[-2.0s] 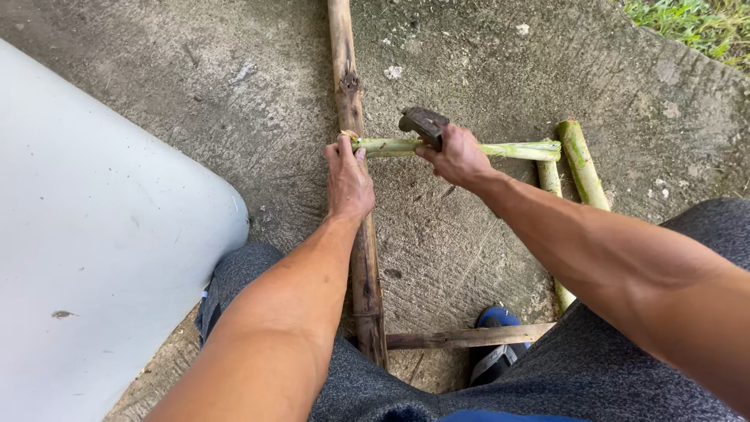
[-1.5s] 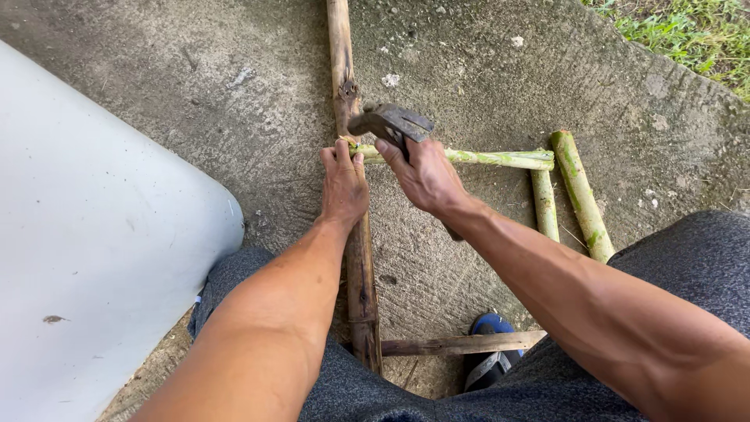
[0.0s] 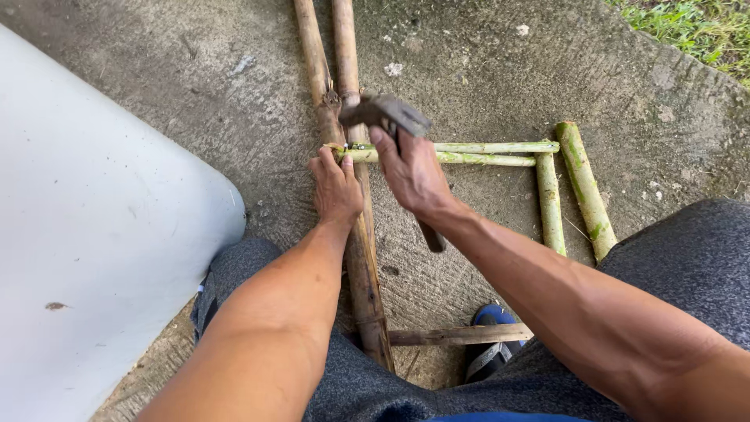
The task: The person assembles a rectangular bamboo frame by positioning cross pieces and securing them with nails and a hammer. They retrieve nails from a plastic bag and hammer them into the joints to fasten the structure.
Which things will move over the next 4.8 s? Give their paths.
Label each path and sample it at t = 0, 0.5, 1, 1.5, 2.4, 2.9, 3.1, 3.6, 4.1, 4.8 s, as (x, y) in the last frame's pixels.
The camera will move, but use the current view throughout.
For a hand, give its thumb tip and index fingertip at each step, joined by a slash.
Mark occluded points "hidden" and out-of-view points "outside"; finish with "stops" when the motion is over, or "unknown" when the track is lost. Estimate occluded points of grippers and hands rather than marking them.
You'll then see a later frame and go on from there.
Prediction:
claw hammer: (404, 152) (408, 133) (410, 118) (414, 137) (421, 98) (398, 155) (396, 158) (405, 176) (407, 183) (386, 163)
thin green stick: (441, 157) (450, 159) (459, 162) (458, 164) (472, 160) (436, 158) (434, 155) stops
right hand: (376, 130)/(375, 131) (382, 118)/(379, 114) (387, 109)/(379, 91) (377, 103)/(369, 94) (396, 64)/(390, 76) (362, 125)/(368, 139) (360, 128)/(371, 146) (370, 143)/(383, 166) (374, 147)/(384, 171) (352, 129)/(348, 115)

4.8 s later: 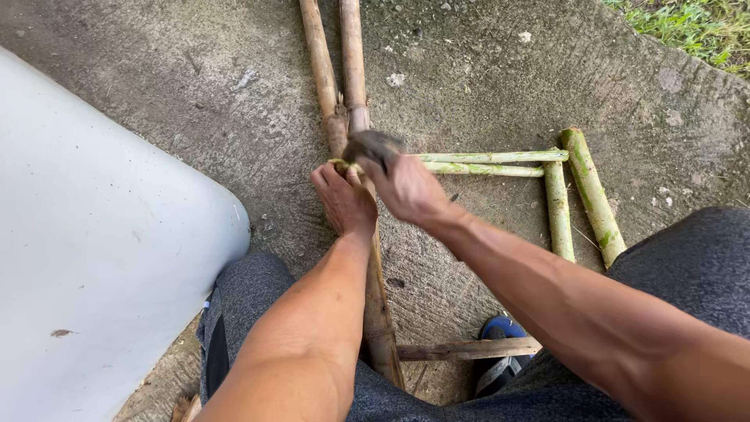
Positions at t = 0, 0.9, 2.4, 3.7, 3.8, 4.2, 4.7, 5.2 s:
claw hammer: (398, 176) (418, 173) (409, 170) (416, 171) (407, 183) (421, 160) (425, 171) (411, 192)
thin green stick: (441, 168) (453, 169) (452, 173) (471, 154) (456, 166) (475, 150) (473, 158) (459, 173)
long brown bamboo pole: (349, 197) (357, 197) (357, 205) (367, 187) (353, 204) (368, 181) (370, 186) (359, 204)
left hand: (353, 168)/(339, 166) (355, 171)/(346, 155) (357, 170)/(349, 160) stops
right hand: (366, 142)/(361, 127) (385, 138)/(385, 154) (370, 136)/(357, 126) (374, 171)/(377, 153) (374, 157)/(380, 150) (368, 158)/(367, 158) (384, 176)/(380, 156) (375, 169)/(369, 153)

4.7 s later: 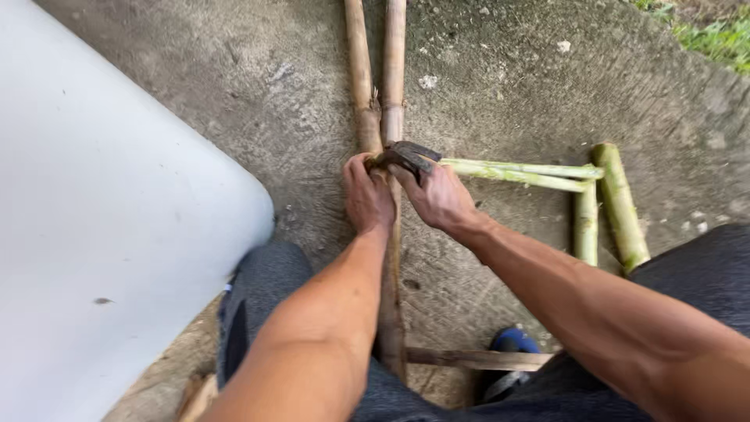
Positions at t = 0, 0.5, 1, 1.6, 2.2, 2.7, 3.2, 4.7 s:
claw hammer: (430, 183) (416, 204) (404, 204) (418, 207) (455, 264) (458, 288) stops
thin green stick: (478, 171) (464, 185) (457, 184) (464, 186) (464, 185) (468, 187) (468, 174) (489, 171)
long brown bamboo pole: (375, 196) (364, 213) (358, 211) (363, 211) (363, 200) (360, 213) (361, 232) (380, 233)
left hand: (369, 179)/(358, 167) (362, 182)/(359, 168) (359, 183)/(352, 168) (361, 188)/(354, 169) (385, 210)/(347, 187) (383, 251)/(341, 224) (380, 258)/(339, 225) (392, 257)/(355, 223)
right hand: (390, 186)/(386, 166) (381, 179)/(375, 163) (380, 164)/(366, 155) (376, 172)/(375, 161) (435, 261)/(448, 258) (500, 194)/(491, 195) (530, 181)/(515, 183) (551, 173)/(534, 176)

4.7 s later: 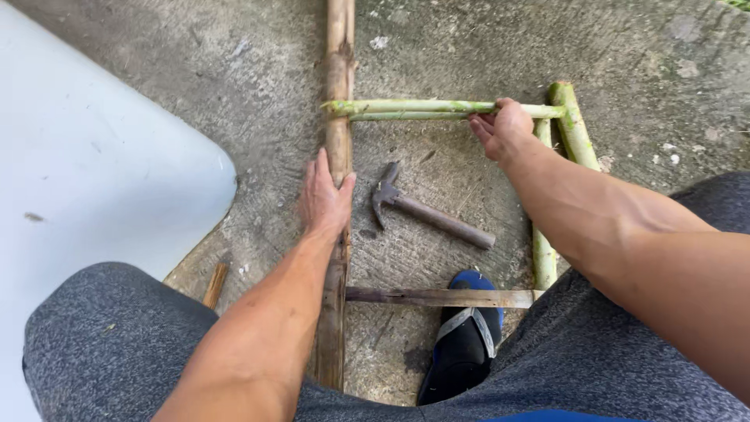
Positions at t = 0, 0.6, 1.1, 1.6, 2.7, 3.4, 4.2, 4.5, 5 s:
claw hammer: (422, 212) (422, 212) (422, 212) (440, 217) (448, 258) stops
thin green stick: (445, 107) (440, 98) (413, 129) (429, 164) (450, 169) (469, 190) (488, 203) stops
long brown bamboo pole: (339, 158) (337, 157) (346, 170) (362, 181) (369, 166) (374, 173) (357, 173) (337, 182) (337, 182)
thick green pole: (586, 166) (586, 166) (586, 166) (586, 166) (586, 166) (586, 166) (586, 166) (594, 201) (575, 202)
left hand: (351, 178)/(317, 151) (354, 194)/(314, 157) (376, 226)/(336, 176) (389, 244)/(349, 182) (395, 230)/(367, 177) (393, 237)/(370, 185) (368, 238)/(320, 204) (415, 251)/(400, 206) (455, 314)/(446, 295)
right hand: (500, 100)/(487, 106) (473, 118)/(474, 132) (382, 201)/(387, 191) (422, 199)/(444, 165) (529, 257)/(537, 255) (536, 250)/(537, 253) (570, 263)/(591, 265) (595, 263)/(631, 254) (598, 262)/(613, 265)

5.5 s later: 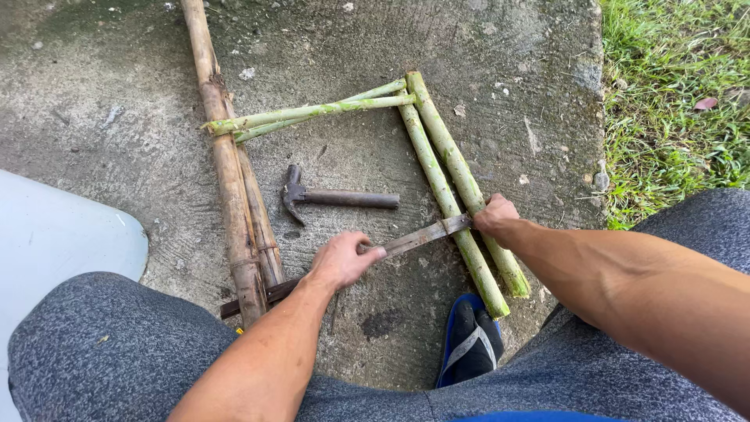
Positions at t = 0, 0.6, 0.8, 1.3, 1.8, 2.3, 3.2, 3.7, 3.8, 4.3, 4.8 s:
thin green stick: (309, 111) (323, 98) (320, 80) (305, 101) (316, 98) (325, 110) (333, 106) (327, 94) (319, 89) (310, 94) (308, 100)
long brown bamboo pole: (227, 166) (246, 167) (243, 167) (235, 174) (244, 169) (246, 166) (251, 167) (245, 170) (240, 166) (237, 172) (241, 177)
thick green pole: (468, 188) (477, 182) (475, 175) (452, 187) (467, 144) (501, 169) (476, 158) (479, 181) (473, 181) (453, 185) (450, 190)
left hand: (378, 251)/(366, 247) (273, 205)/(246, 220) (270, 205)/(249, 223) (266, 210)/(246, 227) (274, 208)/(254, 225) (277, 213)/(247, 221) (278, 214)/(252, 225) (274, 210)/(251, 223) (272, 207)/(249, 221) (272, 210)/(251, 226) (277, 213)/(248, 224)
right hand: (488, 213)/(491, 203) (478, 197)/(494, 190) (475, 193)/(485, 188) (451, 195)/(465, 187) (453, 149)/(476, 126) (458, 173)/(459, 161) (458, 166)/(474, 162) (457, 146)/(469, 163) (454, 154)/(467, 170) (435, 159)/(453, 176) (429, 164)/(448, 181)

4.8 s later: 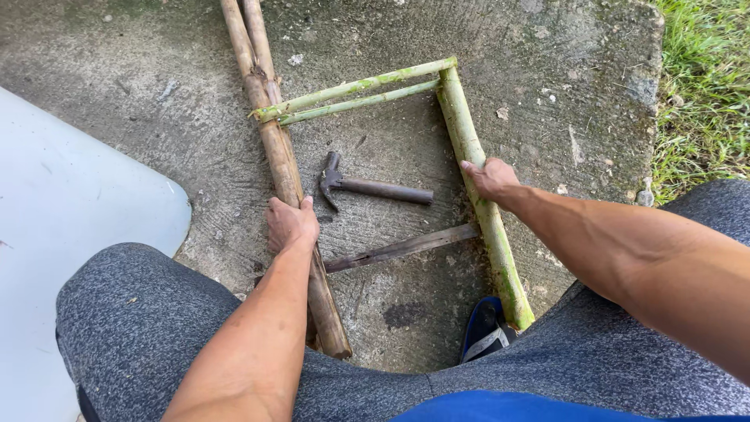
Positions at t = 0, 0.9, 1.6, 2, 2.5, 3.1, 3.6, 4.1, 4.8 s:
left hand: (309, 198)/(280, 206) (306, 206)/(275, 205) (308, 207)/(274, 206) (308, 206)/(275, 208) (302, 202)/(275, 208) (304, 205)/(265, 194) stops
right hand: (463, 163)/(480, 182) (467, 184)/(474, 180) (475, 193)/(483, 180) (482, 194)/(492, 172) (473, 189)/(487, 177) (470, 186)/(490, 172) (469, 182)/(489, 172) (467, 176)/(487, 170) (462, 176)/(481, 178)

